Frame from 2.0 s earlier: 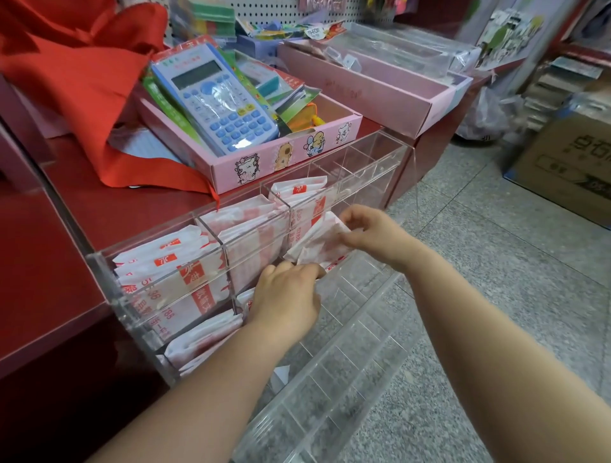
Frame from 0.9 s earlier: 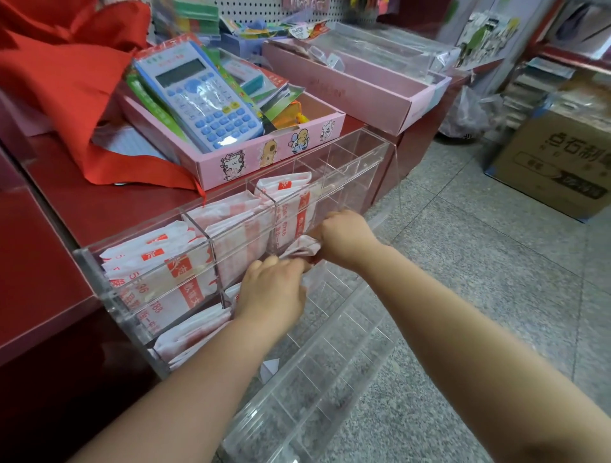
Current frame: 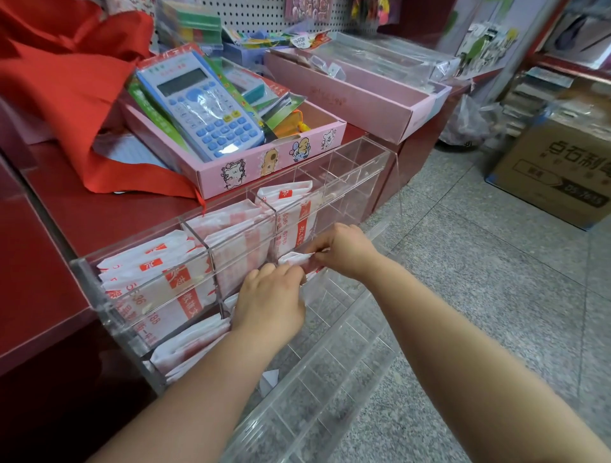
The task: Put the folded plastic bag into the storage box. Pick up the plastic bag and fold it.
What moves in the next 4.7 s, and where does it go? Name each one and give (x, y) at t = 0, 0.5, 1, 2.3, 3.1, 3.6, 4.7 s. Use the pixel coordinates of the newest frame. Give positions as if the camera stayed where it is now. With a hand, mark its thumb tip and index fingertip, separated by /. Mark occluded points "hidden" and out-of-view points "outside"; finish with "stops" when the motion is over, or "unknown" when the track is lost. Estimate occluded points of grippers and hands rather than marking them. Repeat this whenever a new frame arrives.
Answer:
left hand: (303, 278)/(306, 261) (307, 278)/(312, 258) (254, 316)/(268, 308) unknown
right hand: (306, 258)/(298, 253) (315, 243)/(305, 240) (306, 255)/(292, 254) outside outside outside outside

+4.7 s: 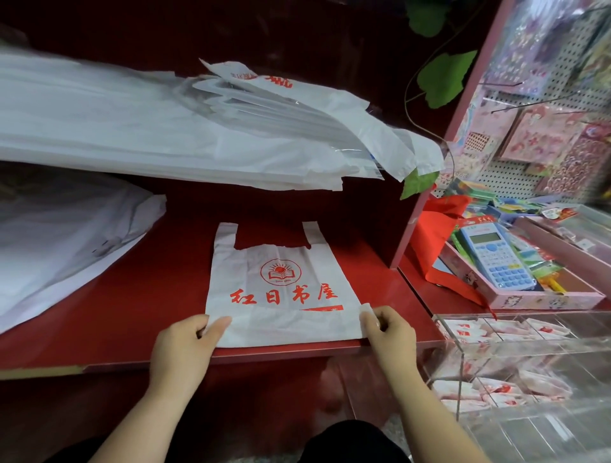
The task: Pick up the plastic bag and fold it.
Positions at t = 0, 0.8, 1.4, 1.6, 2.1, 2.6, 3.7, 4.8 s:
white plastic bag with red sun-and-book logo: (282, 294) (277, 289) (274, 290) (274, 289) (230, 301) (240, 316) (270, 300) (258, 310)
left hand: (226, 316)/(196, 341) (270, 314)/(267, 295) (302, 361)/(295, 297) (263, 359)/(244, 284) (188, 379)/(220, 352) (255, 387)/(273, 360) (183, 268)/(173, 264) (303, 299)/(298, 277)
right hand: (365, 313)/(367, 326) (347, 292)/(342, 298) (299, 316)/(298, 323) (331, 323)/(335, 313) (307, 303)/(299, 266) (304, 359)/(296, 349) (346, 306)/(342, 307) (344, 316)/(343, 300)

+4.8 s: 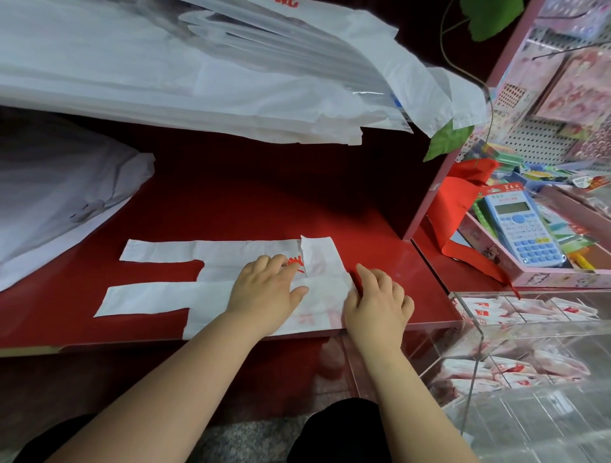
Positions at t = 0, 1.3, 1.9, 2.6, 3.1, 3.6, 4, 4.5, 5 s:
white plastic bag with red sun-and-book logo: (258, 284) (261, 288) (250, 274) (248, 275) (248, 284) (243, 291) (241, 291) (246, 296) (238, 299)
left hand: (308, 275)/(302, 249) (236, 284)/(260, 274) (305, 311)/(317, 271) (297, 312)/(273, 304) (257, 310)/(234, 280) (319, 341)/(311, 318) (317, 323)/(313, 315) (299, 302)/(278, 308) (316, 270)/(312, 237)
right hand: (353, 293)/(352, 275) (342, 313)/(332, 307) (319, 265)/(329, 272) (326, 295)/(321, 299) (327, 296)/(320, 309) (336, 290)/(329, 288) (336, 271)/(326, 259) (338, 295)/(319, 272) (331, 306)/(323, 285)

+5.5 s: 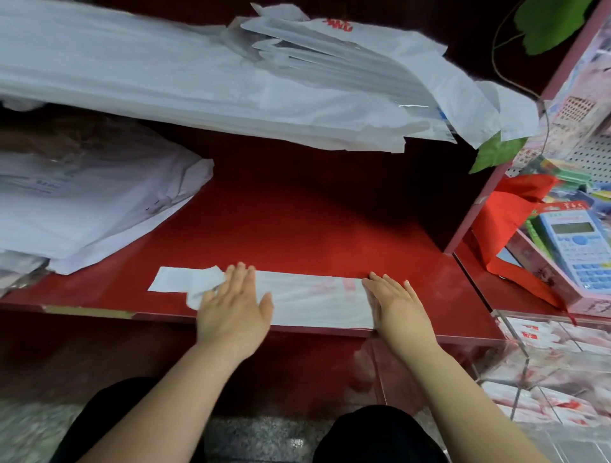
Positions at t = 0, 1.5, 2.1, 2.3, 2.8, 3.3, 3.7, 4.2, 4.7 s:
white plastic bag with red sun-and-book logo: (282, 298) (297, 316) (316, 302) (317, 285) (323, 281) (317, 287) (320, 303) (323, 302) (311, 295)
left hand: (266, 282)/(250, 250) (243, 391)/(255, 350) (291, 313)/(291, 321) (294, 292)/(298, 294) (310, 282)/(319, 246) (312, 313)/(312, 319) (320, 338)/(321, 326) (308, 321)/(311, 316) (299, 299)/(283, 285)
right hand: (375, 285)/(360, 266) (321, 328)/(310, 321) (330, 325)/(324, 329) (344, 295)/(345, 295) (343, 289)/(349, 281) (339, 302)/(344, 276) (337, 346)/(324, 310) (345, 325)/(337, 325) (329, 285)/(348, 304)

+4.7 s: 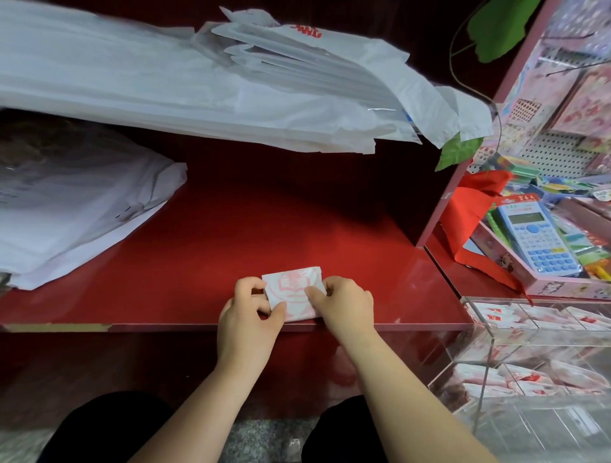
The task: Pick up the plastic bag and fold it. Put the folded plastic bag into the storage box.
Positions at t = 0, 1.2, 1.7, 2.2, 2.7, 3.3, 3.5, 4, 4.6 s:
white plastic bag with red sun-and-book logo: (293, 294) (350, 315) (546, 347) outside outside outside stops
left hand: (281, 299)/(265, 286) (333, 313)/(339, 305) (550, 329)/(526, 315) (556, 344)/(537, 287) (575, 341)/(543, 289) (558, 336)/(544, 289) (556, 337)/(544, 288) (576, 342)/(543, 290) (578, 346)/(545, 291)
right hand: (310, 283)/(329, 300) (338, 334)/(340, 294) (567, 360)/(568, 313) outside outside outside outside outside/(610, 311) outside

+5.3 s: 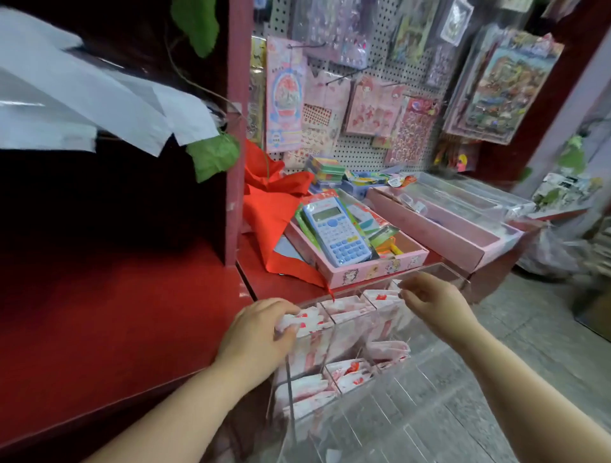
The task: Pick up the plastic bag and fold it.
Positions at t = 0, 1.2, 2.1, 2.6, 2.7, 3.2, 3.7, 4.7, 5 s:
white plastic bag with red print: (86, 86) outside (22, 347) (40, 320) (35, 337) (5, 355) outside (8, 341) (14, 337)
left hand: (302, 325)/(302, 315) outside outside outside outside outside outside outside outside
right hand: (400, 291)/(395, 287) outside (93, 445)/(85, 450) (65, 387)/(77, 371) (67, 387)/(78, 385) (144, 302)/(122, 304) outside (135, 330)/(136, 341) (143, 323)/(150, 320)

